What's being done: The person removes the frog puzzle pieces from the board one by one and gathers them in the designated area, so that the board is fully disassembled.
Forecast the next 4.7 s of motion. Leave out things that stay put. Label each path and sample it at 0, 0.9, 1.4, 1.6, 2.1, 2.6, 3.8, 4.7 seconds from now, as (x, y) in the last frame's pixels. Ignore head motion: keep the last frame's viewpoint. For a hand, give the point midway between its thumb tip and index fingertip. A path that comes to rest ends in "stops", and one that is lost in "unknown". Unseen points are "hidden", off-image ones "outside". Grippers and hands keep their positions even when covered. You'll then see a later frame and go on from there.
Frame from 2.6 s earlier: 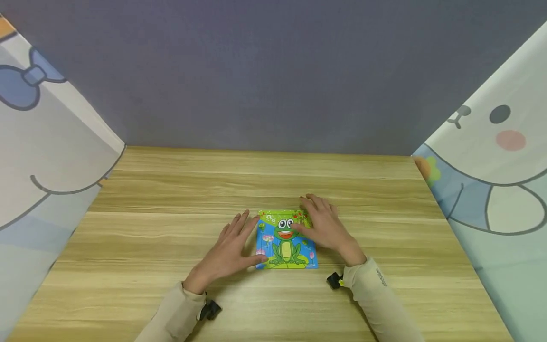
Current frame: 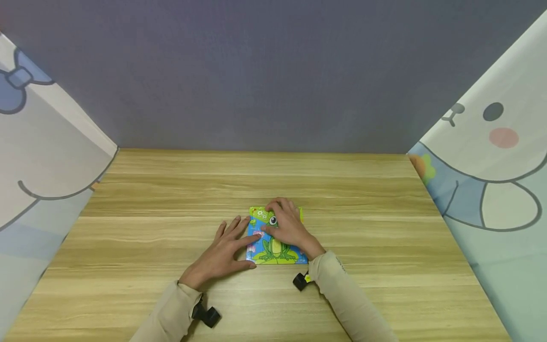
frog puzzle board: (277, 235) (277, 235) (277, 235) (277, 235) (277, 235) (277, 235) (266, 228) (253, 219)
green and blue puzzle piece with white flower: (262, 218) (262, 216) (264, 217) (264, 217) (275, 205) (297, 196) (309, 191) (308, 189)
right hand: (261, 221) (261, 220) (265, 218) (266, 217) (280, 203) (303, 191) (315, 185) (314, 183)

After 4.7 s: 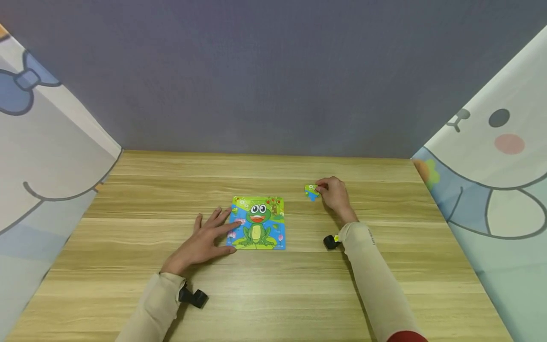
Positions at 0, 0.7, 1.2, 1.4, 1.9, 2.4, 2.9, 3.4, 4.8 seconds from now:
left hand: (234, 240) (235, 240) (244, 240) (250, 240) unknown
right hand: (317, 187) (316, 186) (315, 184) (304, 185) (270, 195) (249, 208) stops

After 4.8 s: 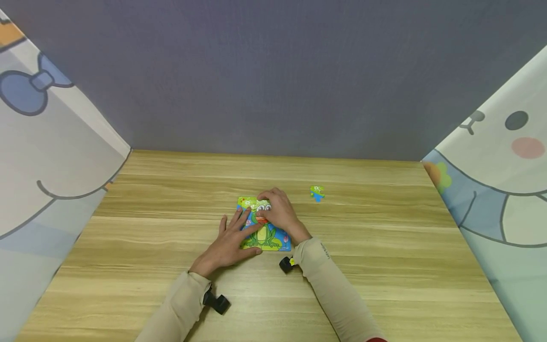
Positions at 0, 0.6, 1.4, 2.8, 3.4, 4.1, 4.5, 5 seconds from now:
puzzle piece with frog eyes: (263, 206) (264, 209) (264, 208) (292, 199) (317, 192) (337, 193) stops
right hand: (254, 208) (259, 203) (263, 202) (295, 190) (323, 184) (345, 186) stops

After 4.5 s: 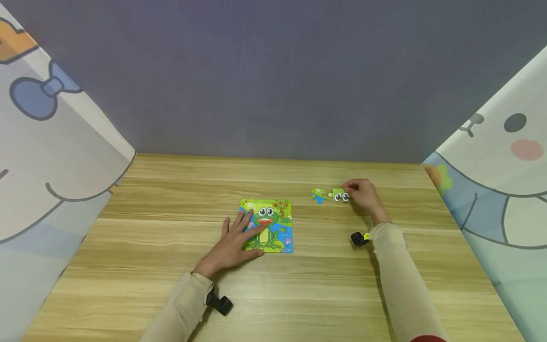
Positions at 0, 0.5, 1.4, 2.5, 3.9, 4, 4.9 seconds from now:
right hand: (347, 189) (347, 189) (340, 184) (279, 204) (271, 218) (271, 218) (273, 213)

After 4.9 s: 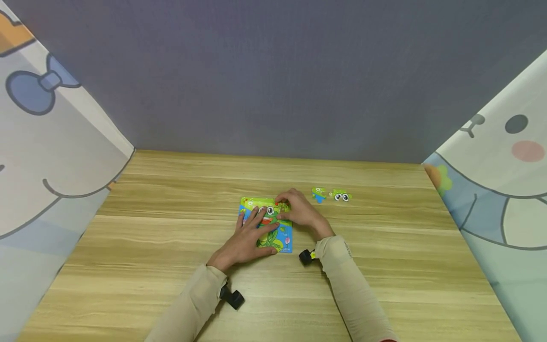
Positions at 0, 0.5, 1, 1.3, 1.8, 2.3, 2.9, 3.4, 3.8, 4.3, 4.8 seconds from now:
green puzzle piece with red flowers: (282, 207) (283, 210) (280, 210) (283, 206) (294, 201) (323, 193) (349, 192) (361, 196) stops
right hand: (273, 212) (279, 204) (280, 204) (283, 198) (298, 191) (330, 183) (358, 183) (369, 189) (370, 191) stops

